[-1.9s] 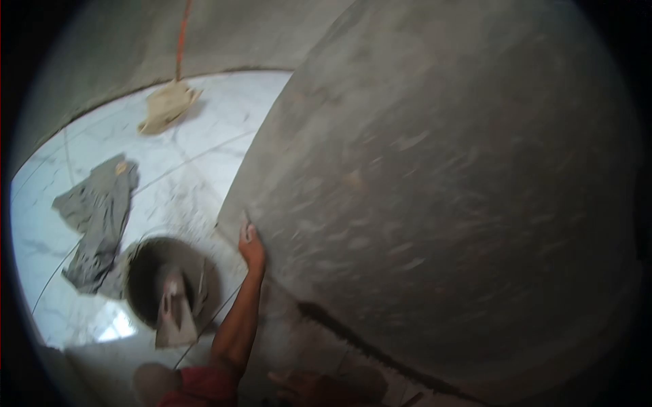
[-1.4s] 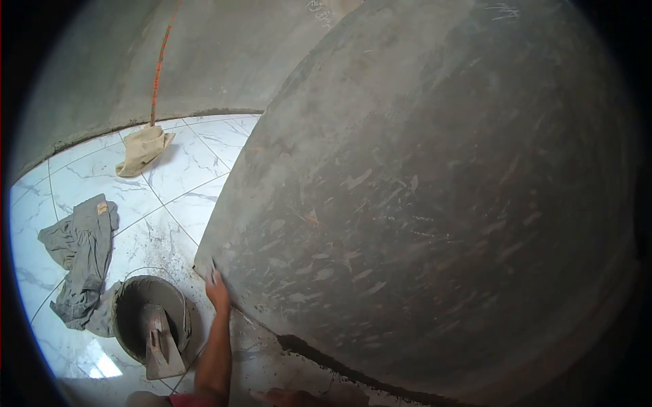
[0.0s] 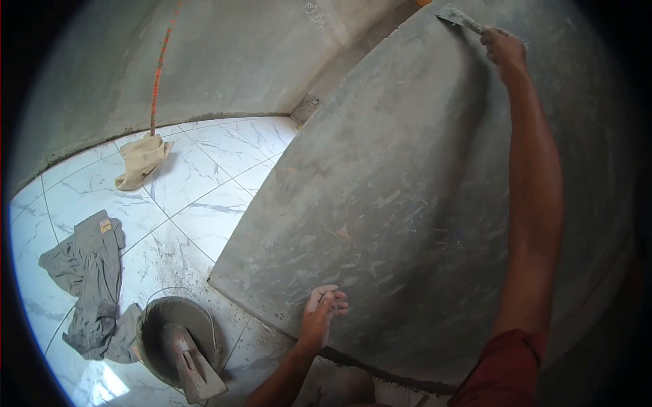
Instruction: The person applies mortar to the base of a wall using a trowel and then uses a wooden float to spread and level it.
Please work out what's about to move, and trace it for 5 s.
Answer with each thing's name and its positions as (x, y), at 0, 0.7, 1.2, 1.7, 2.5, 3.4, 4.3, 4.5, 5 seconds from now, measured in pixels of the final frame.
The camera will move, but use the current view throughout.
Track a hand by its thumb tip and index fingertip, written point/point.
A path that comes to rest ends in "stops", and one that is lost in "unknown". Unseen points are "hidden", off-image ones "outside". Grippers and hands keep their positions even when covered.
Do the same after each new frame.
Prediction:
small metal putty knife: (461, 19) (370, 160) (344, 398) (300, 406) outside stops
rectangular wooden float: (196, 368) (196, 368) (196, 368) (196, 368) (196, 368) (196, 368) (220, 339) (323, 368) (375, 405)
pointed mortar trowel: (423, 401) (423, 401) (423, 401) (423, 401) outside outside outside outside outside
left hand: (329, 292)/(335, 287) (333, 296)/(339, 296) (323, 391)/(318, 387) (303, 359)/(293, 357) outside (289, 339)/(277, 344) (189, 332)/(203, 315) (303, 360)/(310, 347) (379, 395)/(372, 402)
right hand: (495, 32)/(492, 34) (399, 147)/(394, 133) (355, 394)/(354, 395) outside outside outside outside outside outside

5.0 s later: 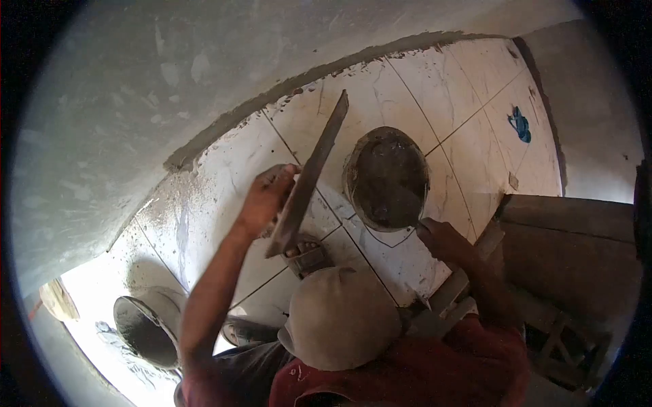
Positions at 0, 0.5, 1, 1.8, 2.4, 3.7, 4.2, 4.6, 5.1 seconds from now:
small metal putty knife: (269, 230) (269, 230) (269, 230) (269, 230) (269, 230) (269, 230) (184, 187) (134, 220) (143, 214)
rectangular wooden float: (309, 178) (330, 170) (340, 144) (366, 154) (339, 157) (161, 240) (154, 255) (166, 254) (162, 254)
pointed mortar trowel: (407, 211) (396, 205) (409, 190) (402, 134) (401, 165) hidden hidden hidden hidden
left hand: (290, 166)/(299, 175) (310, 167)/(329, 172) (318, 138)/(343, 139) (343, 159)/(364, 155) (331, 171)/(347, 166) (157, 247)/(153, 226) (149, 263)/(143, 246) (166, 262)/(161, 249) (161, 262)/(156, 248)
right hand: (420, 227)/(421, 225) (423, 225)/(414, 229) (437, 226)/(425, 216) (402, 212)/(410, 186) (438, 207)/(426, 198) (256, 220)/(253, 205) (196, 194)/(188, 184) (139, 219)/(134, 219) (142, 207)/(143, 207)

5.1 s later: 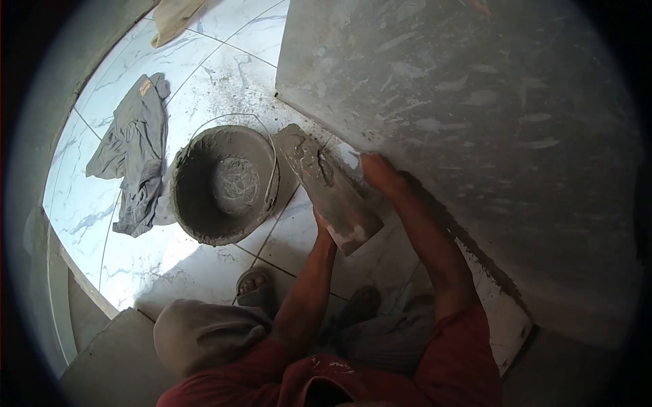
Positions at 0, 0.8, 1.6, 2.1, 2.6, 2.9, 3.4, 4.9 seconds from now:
small metal putty knife: (356, 156) (374, 177) (384, 186) (396, 192) (385, 193) (379, 192) (364, 175) hidden
right hand: (370, 158)/(367, 158) (385, 178)/(385, 173) (391, 184)/(390, 178) (411, 196)/(413, 191) (396, 193)/(399, 189) (389, 187)/(391, 184) (373, 181)/(374, 174) (324, 120)/(322, 118)

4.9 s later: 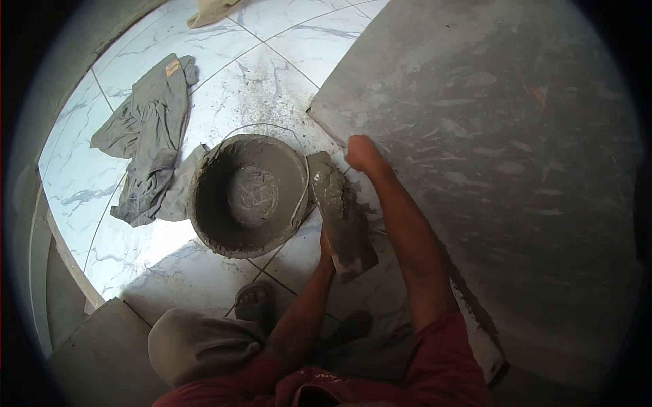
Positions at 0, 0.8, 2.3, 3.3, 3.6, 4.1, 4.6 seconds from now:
small metal putty knife: hidden hidden hidden (302, 121) (330, 144) (369, 201) (380, 239)
rectangular wooden float: (341, 216) (346, 226) (359, 230) (363, 237) (364, 238) (349, 230) (356, 230)
left hand: (334, 218)/(342, 207) (340, 229)/(346, 220) (356, 236)/(359, 229) (361, 244)/(363, 236) (361, 247)/(364, 239) (341, 234)/(348, 226) (348, 232)/(358, 225)
right hand: (354, 149)/(352, 146) (332, 133)/(333, 132) (310, 120)/(313, 121) (322, 124)/(319, 121) (352, 148)/(346, 146) (385, 210)/(378, 203) (392, 240)/(390, 236)

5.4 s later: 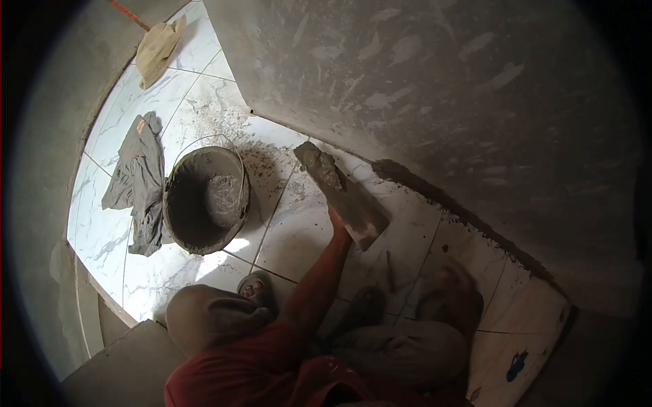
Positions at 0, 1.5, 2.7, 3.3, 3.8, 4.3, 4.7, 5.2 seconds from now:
rectangular wooden float: (341, 195) (346, 163) (341, 155) (362, 156) (395, 193) (379, 196) (371, 175) (393, 183)
left hand: (335, 194)/(344, 186) (339, 165)/(353, 164) (335, 156)/(352, 155) (353, 159)/(370, 160) (395, 199)/(399, 204) (379, 209)/(379, 207) (314, 317)/(317, 292) (282, 333)/(279, 292)
right hand: (438, 274)/(445, 261) (400, 331)/(402, 314) (400, 334)/(399, 316) (398, 339)/(402, 323) (416, 241)/(417, 222) (379, 215)/(380, 210) (372, 187)/(375, 179) (393, 195)/(397, 189)

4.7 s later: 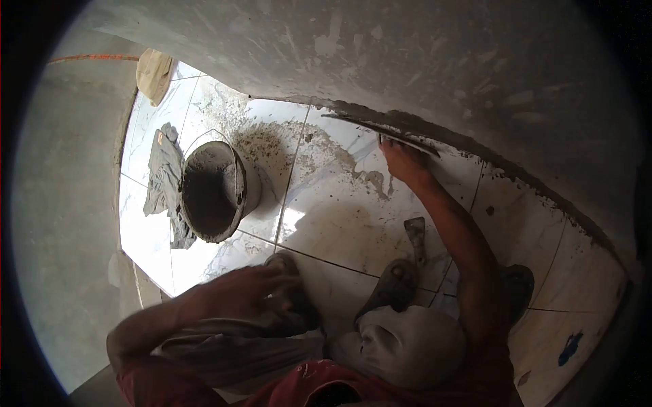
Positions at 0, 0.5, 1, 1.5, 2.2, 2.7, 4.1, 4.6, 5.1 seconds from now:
rectangular wooden float: (382, 132) (408, 137) (418, 141) (414, 128) (403, 138) (436, 118) (476, 131) (476, 142) (466, 143)
left hand: (289, 304)/(302, 276) (247, 320)/(248, 279) (248, 324)/(247, 278) (243, 330)/(244, 283) (245, 337)/(247, 285) (245, 335)/(250, 283) (244, 344)/(250, 293) stops
right hand: (385, 145)/(388, 135) (410, 152)/(414, 143) (421, 156)/(425, 152) (419, 149)/(421, 144) (407, 149)/(408, 143) (438, 148)/(441, 148) (478, 163)/(481, 160) (479, 169)/(478, 160) (474, 166)/(473, 159)

